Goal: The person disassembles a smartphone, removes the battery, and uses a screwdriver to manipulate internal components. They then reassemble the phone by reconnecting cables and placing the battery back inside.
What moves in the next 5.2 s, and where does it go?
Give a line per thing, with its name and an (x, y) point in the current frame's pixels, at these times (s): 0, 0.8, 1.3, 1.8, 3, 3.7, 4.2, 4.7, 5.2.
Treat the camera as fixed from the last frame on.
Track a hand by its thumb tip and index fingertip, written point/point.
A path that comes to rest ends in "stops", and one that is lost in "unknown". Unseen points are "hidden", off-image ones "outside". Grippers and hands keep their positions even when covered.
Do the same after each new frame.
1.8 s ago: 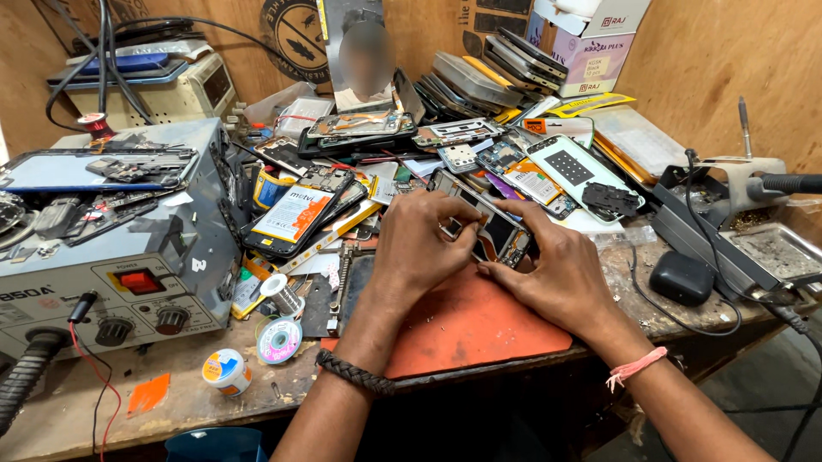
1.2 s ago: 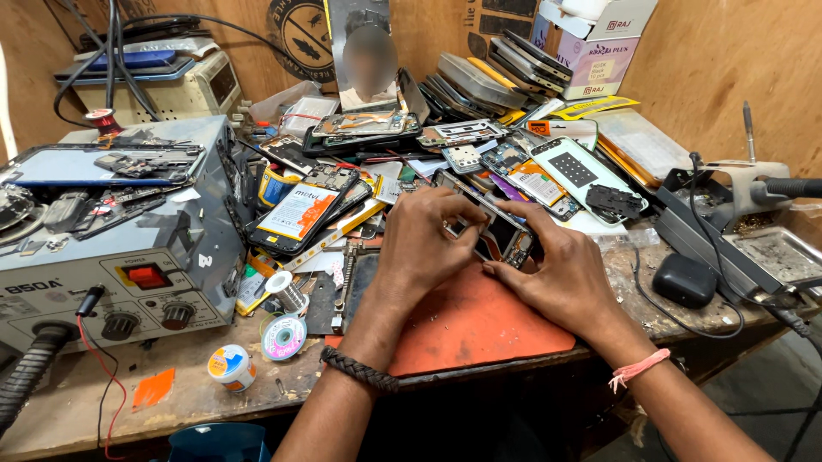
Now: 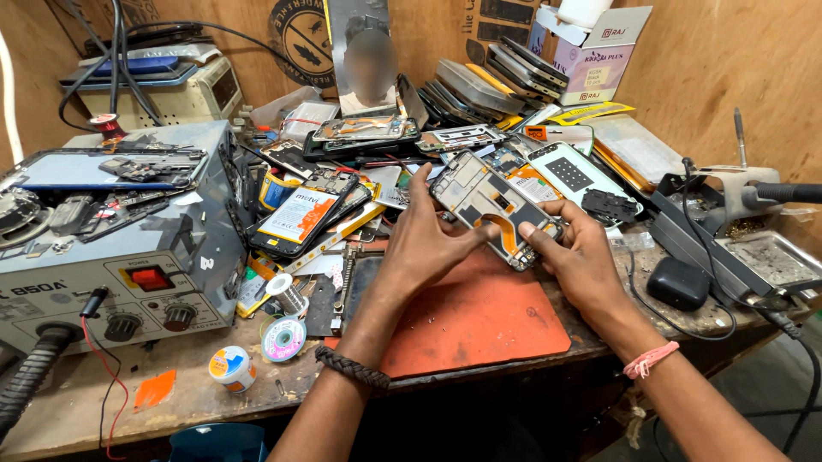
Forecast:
opened smartphone frame with orange flex cable: (495, 210) (484, 213) (479, 216) (471, 225) (470, 218) (482, 206) (478, 205) (450, 200) (412, 199)
left hand: (494, 223)/(424, 162) (449, 182)/(445, 175) (439, 185)/(440, 174) (436, 176)/(439, 181) (419, 189)/(409, 188) (454, 208)/(431, 202) (471, 214)/(454, 194) (454, 199)/(452, 189) (412, 191)/(414, 187)
right hand: (523, 229)/(526, 216) (512, 239)/(510, 234) (504, 242)/(501, 234) (501, 250)/(497, 244) (511, 244)/(499, 242) (519, 234)/(503, 228) (518, 233)/(499, 226) (532, 226)/(515, 216) (543, 240)/(541, 227)

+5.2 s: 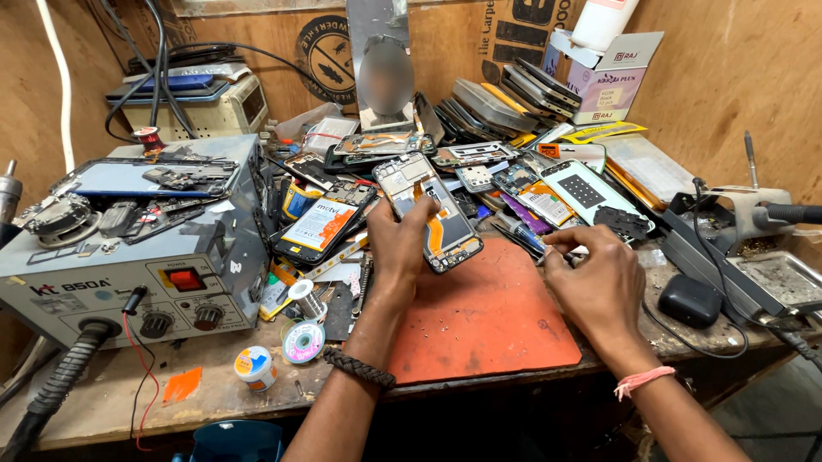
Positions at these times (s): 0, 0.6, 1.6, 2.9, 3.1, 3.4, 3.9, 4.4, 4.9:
opened smartphone frame with orange flex cable: (428, 212) (450, 219) (403, 223) (461, 217) (465, 219) stops
small thin metal pry blade: (566, 257) (548, 250) (502, 270) (531, 242) (523, 251) stops
left hand: (428, 204)/(430, 200) (456, 214)/(450, 206) (407, 202)/(431, 210) (450, 207)/(440, 209) (460, 218)/(445, 206) (468, 222)/(464, 213) (475, 226)/(468, 216) stops
right hand: (555, 254)/(553, 242) (533, 253)/(540, 248) (518, 267)/(504, 259) (547, 242)/(537, 230) (538, 249)/(529, 236) stops

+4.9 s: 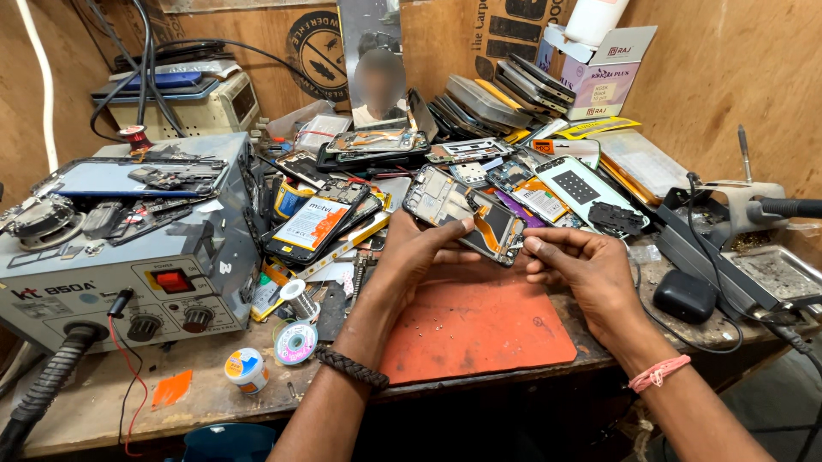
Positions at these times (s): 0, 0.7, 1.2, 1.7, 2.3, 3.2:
right hand: (538, 243)/(528, 235) (534, 246)/(526, 236) (533, 248)/(533, 244) (525, 252)/(518, 246) (525, 252)/(519, 250) (527, 252)/(523, 251)

